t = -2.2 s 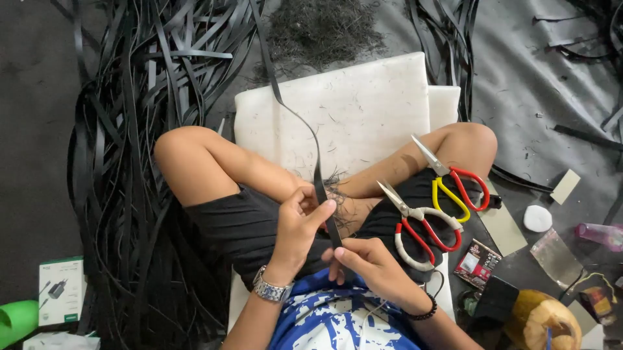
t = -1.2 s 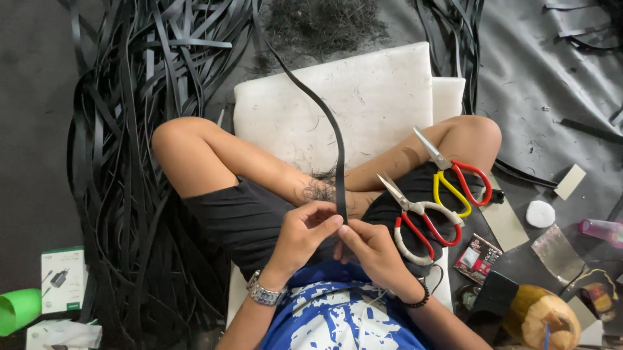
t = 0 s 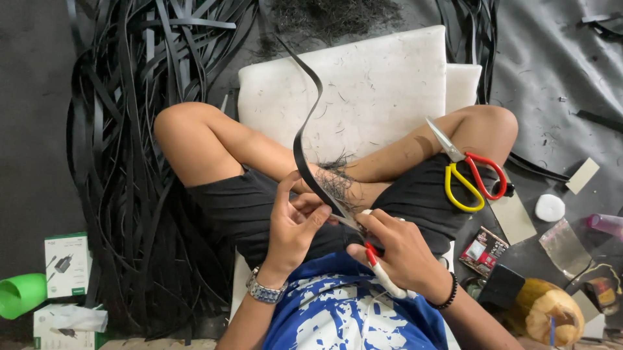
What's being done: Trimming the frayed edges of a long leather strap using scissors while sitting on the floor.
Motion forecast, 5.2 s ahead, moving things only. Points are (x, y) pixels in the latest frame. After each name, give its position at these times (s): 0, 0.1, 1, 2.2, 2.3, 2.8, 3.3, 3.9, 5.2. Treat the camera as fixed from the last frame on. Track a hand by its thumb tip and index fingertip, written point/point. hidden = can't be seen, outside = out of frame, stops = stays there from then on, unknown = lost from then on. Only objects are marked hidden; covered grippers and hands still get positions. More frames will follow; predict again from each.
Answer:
long black leather strap: (301, 131) (301, 132) (305, 136) (332, 138) (330, 139) (290, 147) (302, 154) (310, 158) (307, 160)
red and white handled scissors: (365, 241) (365, 238) (372, 237) (385, 236) (384, 238) (379, 247) (378, 240) (378, 235) (393, 227)
left hand: (326, 212)/(305, 169) (328, 214)/(306, 170) (329, 215)/(307, 171) (350, 229)/(330, 190) (339, 216)/(329, 183) (309, 192)/(296, 156) (330, 212)/(317, 182) (336, 214)/(320, 184) (317, 193)/(307, 163)
right hand: (349, 249)/(358, 224) (348, 248)/(357, 224) (354, 242)/(361, 229) (359, 241)/(361, 241) (360, 240)/(361, 242) (365, 258)/(357, 246) (353, 252)/(353, 237) (360, 242)/(359, 231) (368, 230)/(369, 243)

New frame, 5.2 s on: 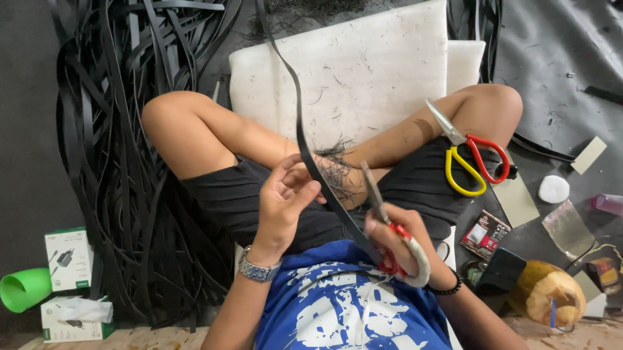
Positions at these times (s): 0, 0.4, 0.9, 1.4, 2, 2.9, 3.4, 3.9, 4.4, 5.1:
long black leather strap: (304, 151) (291, 153) (297, 154) (303, 155) (309, 157) (298, 155) (306, 156) (310, 162) (311, 166) (300, 161)
red and white handled scissors: (388, 227) (371, 240) (371, 233) (372, 232) (385, 220) (369, 228) (370, 228) (387, 220) (378, 219) (368, 228)
left hand: (316, 185)/(304, 154) (320, 189)/(298, 162) (329, 198)/(310, 172) (334, 203)/(315, 177) (341, 210)/(323, 180) (325, 188)/(307, 161) (337, 197)/(320, 175) (339, 203)/(321, 176) (329, 194)/(318, 171) (331, 195)/(312, 173)
right hand: (369, 222)/(369, 235) (358, 237)/(361, 224) (359, 234)/(363, 224) (361, 228)/(366, 222) (363, 213)/(370, 224) (354, 228)/(360, 216) (360, 224)/(364, 217) (366, 214)/(372, 225) (351, 209)/(361, 228) (358, 227)/(368, 223)

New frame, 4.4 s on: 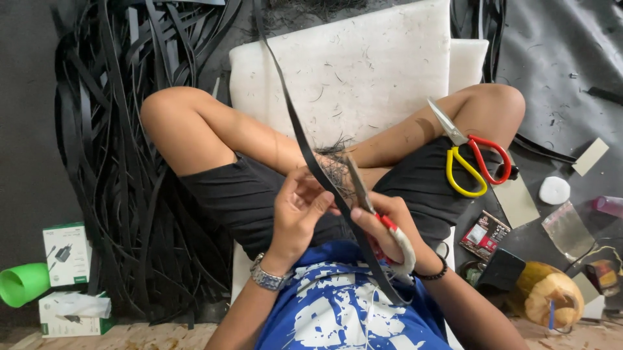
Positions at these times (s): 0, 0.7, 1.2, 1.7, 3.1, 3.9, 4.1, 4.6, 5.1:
red and white handled scissors: (380, 220) (369, 229) (369, 226) (369, 225) (390, 238) (374, 236) (374, 236) (384, 240) (377, 237)
left hand: (331, 194)/(321, 171) (333, 195)/(314, 172) (344, 205)/(325, 178) (338, 203)/(320, 175) (330, 199)/(314, 172) (343, 210)/(327, 183) (341, 211)/(325, 184) (322, 185)/(315, 165) (320, 185)/(304, 165)
right hand: (353, 209)/(362, 229) (359, 228)/(369, 224) (359, 223)/(368, 218) (355, 222)/(370, 223) (374, 239)/(377, 221) (364, 231)/(371, 228) (364, 231)/(370, 228) (364, 237)/(367, 242) (362, 234)/(370, 227)

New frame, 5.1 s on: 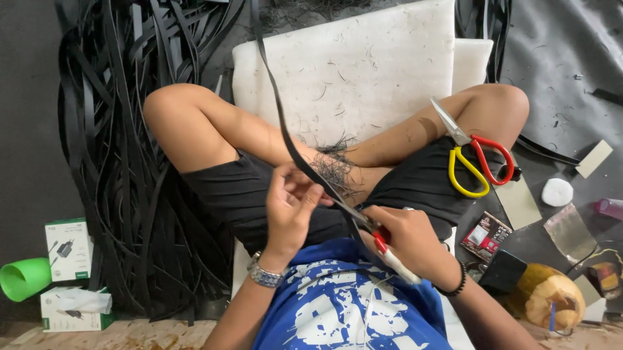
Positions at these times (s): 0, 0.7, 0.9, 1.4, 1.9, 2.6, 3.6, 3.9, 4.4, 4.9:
long black leather strap: (302, 164) (313, 170) (318, 171) (327, 171) (303, 165) (321, 173) (312, 174) (319, 178) (328, 186) (340, 193)
red and white handled scissors: (377, 236) (372, 230) (371, 229) (380, 225) (382, 233) (369, 228) (386, 227) (371, 231) (369, 227) (380, 221)
left hand: (319, 185)/(303, 165) (333, 198)/(319, 175) (340, 203)/(325, 179) (344, 207)/(332, 180) (316, 182)/(303, 159) (339, 201)/(325, 176) (315, 181)/(302, 160) (326, 188)/(310, 171) (341, 202)/(324, 180) (344, 207)/(330, 182)
right hand: (362, 234)/(370, 227) (361, 227)/(367, 223) (359, 225)/(366, 224) (354, 220)/(363, 226) (363, 230)/(369, 213) (356, 225)/(369, 221) (368, 221)/(376, 212) (359, 231)/(369, 226) (356, 223)/(369, 222) (352, 217)/(364, 227)

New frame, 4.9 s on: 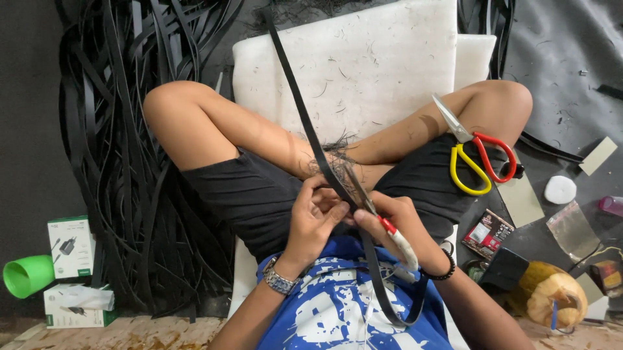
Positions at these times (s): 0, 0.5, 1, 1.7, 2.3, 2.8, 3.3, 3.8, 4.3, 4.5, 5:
long black leather strap: (341, 192) (332, 191) (343, 202) (348, 205) (347, 207) (342, 190) (349, 201) (335, 196) (331, 196) (331, 197) (335, 201)
red and white handled scissors: (382, 221) (385, 230) (372, 229) (369, 229) (380, 223) (398, 239) (389, 231) (380, 232) (368, 229) stops
left hand: (345, 206)/(330, 180) (316, 178)/(298, 151) (334, 194)/(317, 173) (340, 203)/(326, 180) (336, 200)/(319, 177) (314, 160)/(295, 137) (329, 180)/(324, 164) (312, 173)/(304, 161) (322, 188)/(314, 177) (323, 189)/(315, 178) (324, 193)/(307, 166)
right hand: (353, 216)/(365, 226) (367, 225)/(372, 213) (366, 225)/(369, 219) (361, 224)/(369, 222) (359, 216)/(369, 217) (380, 248)/(386, 240) (367, 231)/(371, 231) (368, 231)/(369, 216) (356, 226)/(363, 223) (357, 226)/(364, 223) (362, 226)/(368, 225)

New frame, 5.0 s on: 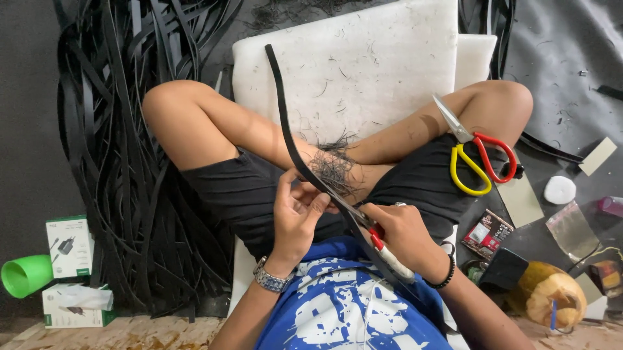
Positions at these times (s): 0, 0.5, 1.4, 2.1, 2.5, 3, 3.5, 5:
left hand: (325, 194)/(309, 167) (334, 201)/(318, 172) (327, 188)/(318, 160) (323, 187)/(303, 160) (330, 193)/(312, 167) (338, 200)/(324, 171) (314, 174)/(304, 150) (341, 202)/(326, 170)
right hand: (363, 227)/(370, 226) (361, 224)/(370, 225) (353, 225)/(365, 234) (353, 225)/(364, 222) (354, 225)/(369, 224) (357, 220)/(371, 224) (351, 224)/(364, 233) (348, 213)/(362, 226)

